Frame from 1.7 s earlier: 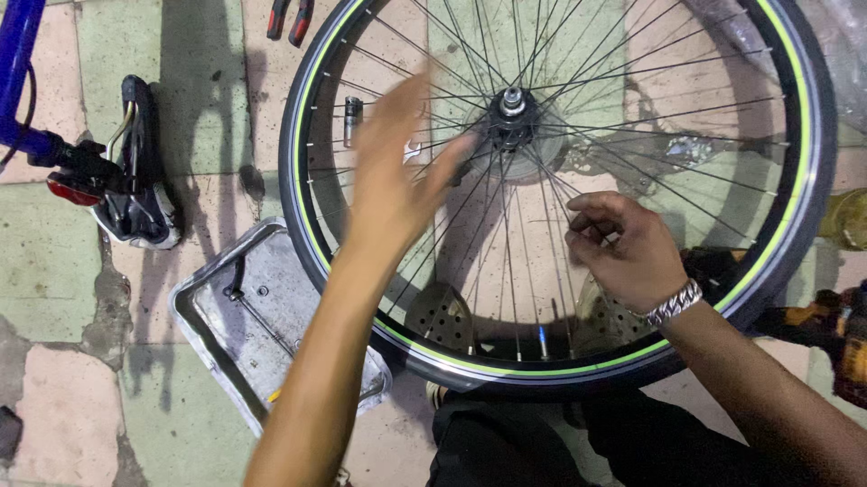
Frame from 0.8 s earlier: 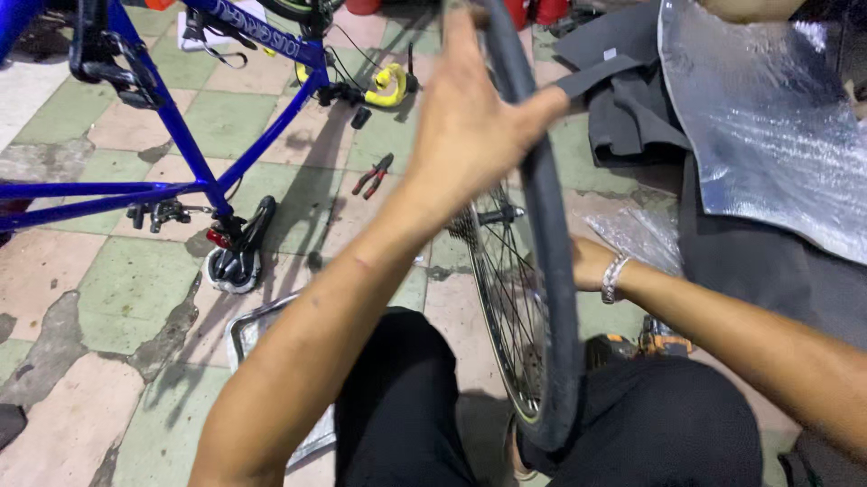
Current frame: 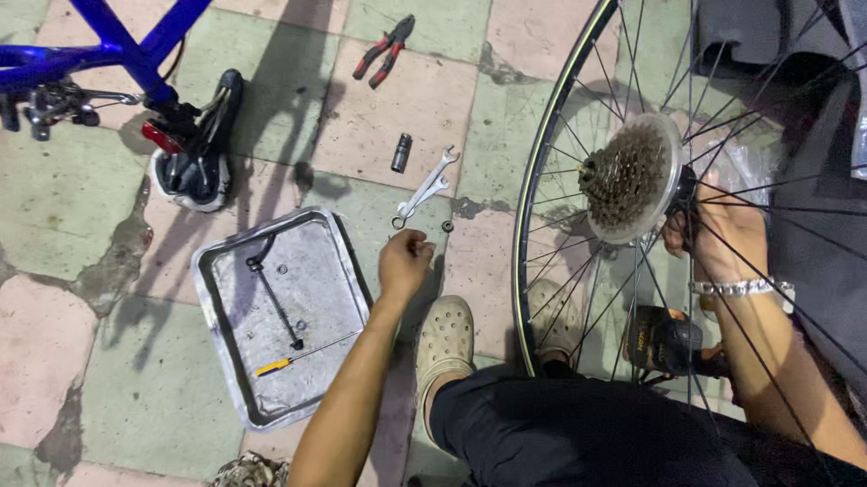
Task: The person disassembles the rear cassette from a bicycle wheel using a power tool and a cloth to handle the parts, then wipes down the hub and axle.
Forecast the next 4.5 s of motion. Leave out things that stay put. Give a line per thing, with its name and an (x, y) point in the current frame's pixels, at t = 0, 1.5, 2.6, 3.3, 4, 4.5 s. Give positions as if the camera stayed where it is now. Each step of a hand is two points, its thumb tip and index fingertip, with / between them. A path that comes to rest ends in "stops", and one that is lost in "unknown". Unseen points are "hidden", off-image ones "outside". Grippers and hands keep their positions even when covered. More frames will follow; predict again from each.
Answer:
small metal axle nut: (447, 226) (569, 165) (568, 165) (569, 166) (573, 169) (575, 175)
left hand: (430, 245)/(423, 240) (563, 183)/(565, 157) (564, 180)/(562, 160) (559, 180)/(566, 158) (568, 184)/(574, 162) (564, 184)/(566, 168)
right hand: (705, 181)/(685, 210) (696, 178)/(680, 188) (696, 181)/(681, 197) (702, 181)/(689, 214) (696, 195)/(681, 192) (699, 208)/(688, 192)

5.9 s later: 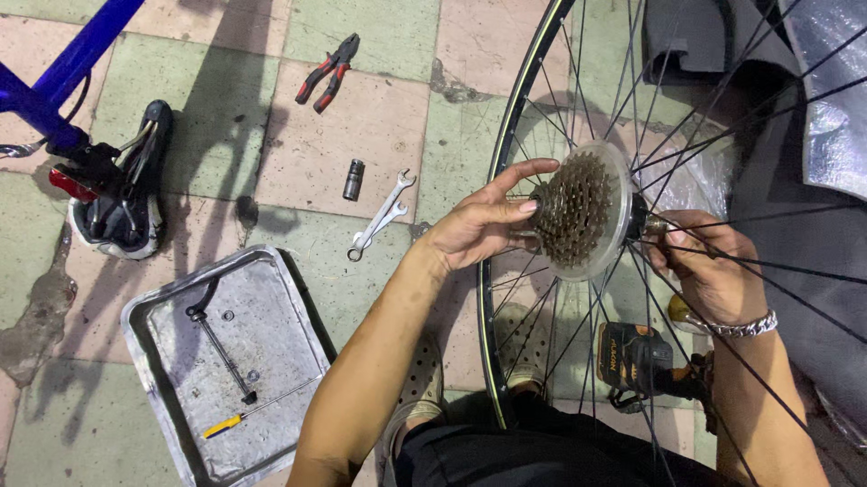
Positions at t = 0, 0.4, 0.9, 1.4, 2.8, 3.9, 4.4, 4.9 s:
bicycle rear wheel with cassette: (614, 214) (617, 214) (620, 210) (617, 207) (622, 206) (615, 214) (608, 248) (581, 236)
left hand: (531, 206)/(553, 166) (540, 214)/(550, 173) (528, 224)/(535, 191) (524, 219)/(526, 188) (520, 233)/(515, 189) (538, 242)/(545, 207) (564, 264)/(545, 235) (552, 253)/(542, 234)
right hand: (670, 239)/(657, 222) (685, 214)/(666, 236) (677, 203)/(664, 238) (673, 195)/(663, 229) (669, 196)/(657, 241) (683, 230)/(664, 238) (659, 267)/(650, 245) (639, 249)/(624, 259)

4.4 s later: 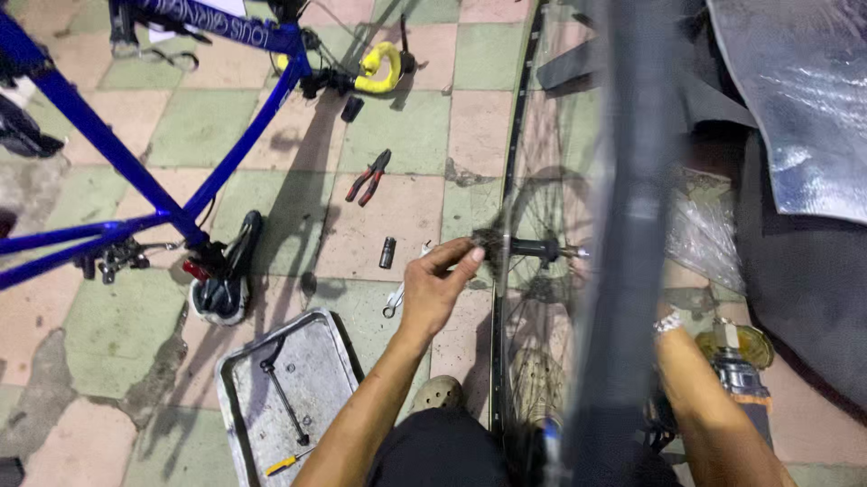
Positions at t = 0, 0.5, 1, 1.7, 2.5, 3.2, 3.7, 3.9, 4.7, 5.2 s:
bicycle rear wheel with cassette: (531, 248) (514, 244) (512, 234) (526, 260) (501, 254) (516, 256) stops
left hand: (483, 258)/(476, 244) (479, 254)/(475, 244) (464, 244)/(465, 239) (470, 262)/(466, 255) stops
right hand: (584, 258)/(581, 244) (575, 250)/(573, 262) (580, 239)/(576, 230) (577, 268)/(568, 266) (566, 260)/(567, 274) (561, 265)/(560, 266) (562, 256)/(563, 276) (562, 254)/(561, 276) (562, 265)/(558, 269) (566, 251)/(561, 278)

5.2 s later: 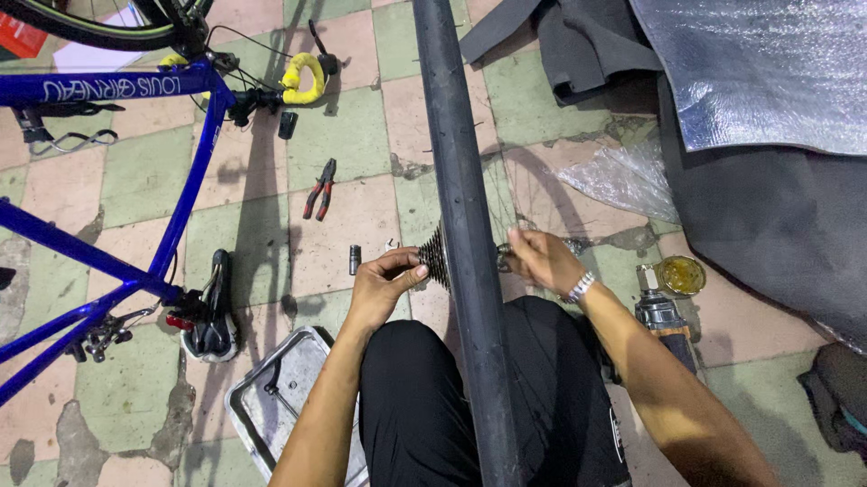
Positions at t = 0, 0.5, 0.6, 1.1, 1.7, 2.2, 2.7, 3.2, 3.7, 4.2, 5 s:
bicycle rear wheel with cassette: (465, 254) (467, 256) (465, 255) (471, 255) (482, 255) (485, 255) (483, 256) (483, 254) (481, 255) (480, 252) (521, 232)
left hand: (423, 270)/(420, 265) (426, 272)/(422, 266) (424, 271)/(421, 265) (428, 273)/(422, 267) (430, 271)/(426, 263) (432, 272)/(428, 264) (430, 270)/(426, 264) (433, 268)/(425, 260) (433, 269)/(429, 262) (426, 265)/(422, 259) (438, 243)/(438, 219)
right hand: (510, 235)/(516, 258) (505, 238)/(513, 257) (512, 233)/(516, 255) (511, 247)/(515, 256) (519, 258)/(517, 247) (518, 264)/(518, 255) (514, 259)/(505, 238) (515, 258)/(514, 245) (518, 257)/(514, 243) (525, 244)/(520, 246) (572, 238)/(566, 243)

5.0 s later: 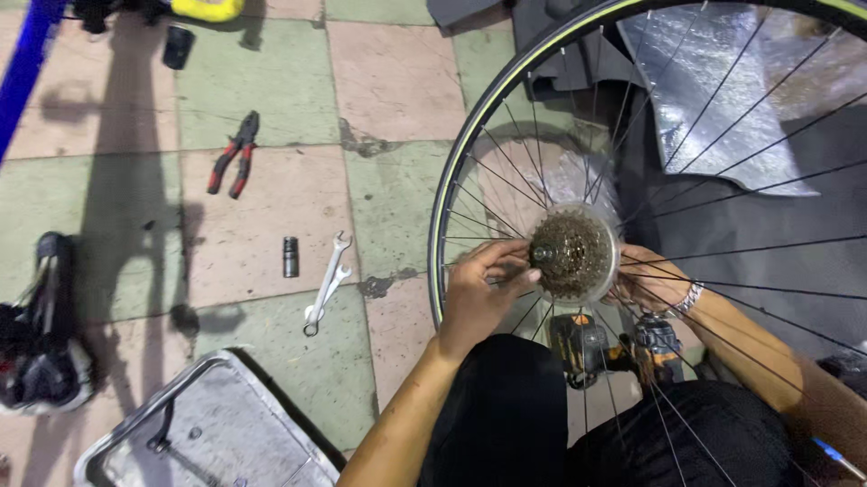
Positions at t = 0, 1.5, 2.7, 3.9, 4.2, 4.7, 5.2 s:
bicycle rear wheel with cassette: (591, 257) (548, 247) (538, 246) (534, 243) stops
small metal axle nut: (539, 254) (489, 251) (478, 252) stops
left hand: (540, 276)/(531, 242) (487, 262)/(486, 243) (477, 264)/(474, 243) (473, 264)/(474, 242) (473, 265)/(469, 238) (468, 265)/(464, 241) (470, 264)/(472, 240)
right hand: (608, 260)/(594, 262) (577, 238)/(578, 257) (574, 229)/(570, 248) (570, 226)/(567, 246) (573, 237)/(565, 235) (571, 246)/(563, 225) (567, 224)/(563, 252)

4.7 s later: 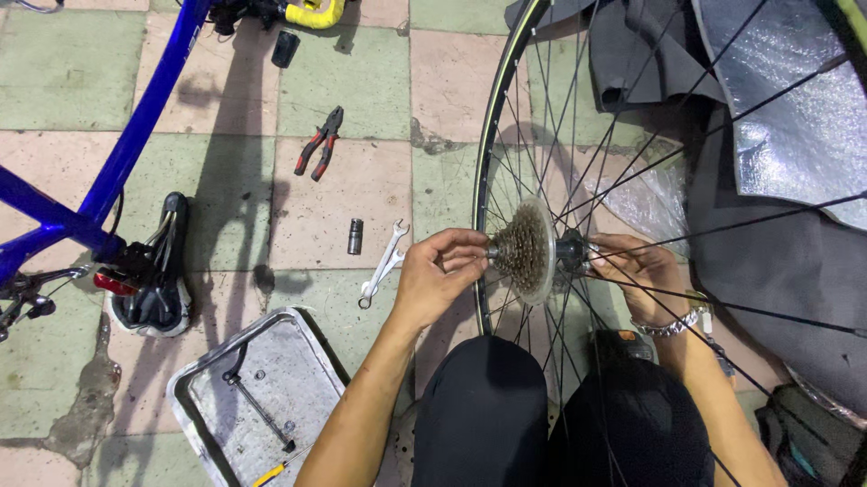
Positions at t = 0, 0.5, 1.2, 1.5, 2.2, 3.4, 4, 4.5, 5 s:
bicycle rear wheel with cassette: (555, 252) (556, 251) (550, 251) (550, 251) (539, 251) stops
left hand: (486, 263)/(486, 239) (487, 262)/(493, 239) (486, 262)/(484, 245) (487, 261)/(484, 243) (480, 259)/(477, 241) (478, 257)/(473, 242) (471, 255)/(469, 242) stops
right hand: (597, 261)/(593, 239) (597, 239)/(589, 267) (593, 244)/(586, 255) (594, 236)/(579, 241) (579, 250)/(575, 249) (577, 247)/(568, 242) (579, 252)/(570, 237) (580, 245)/(568, 239) (579, 257)/(571, 241)

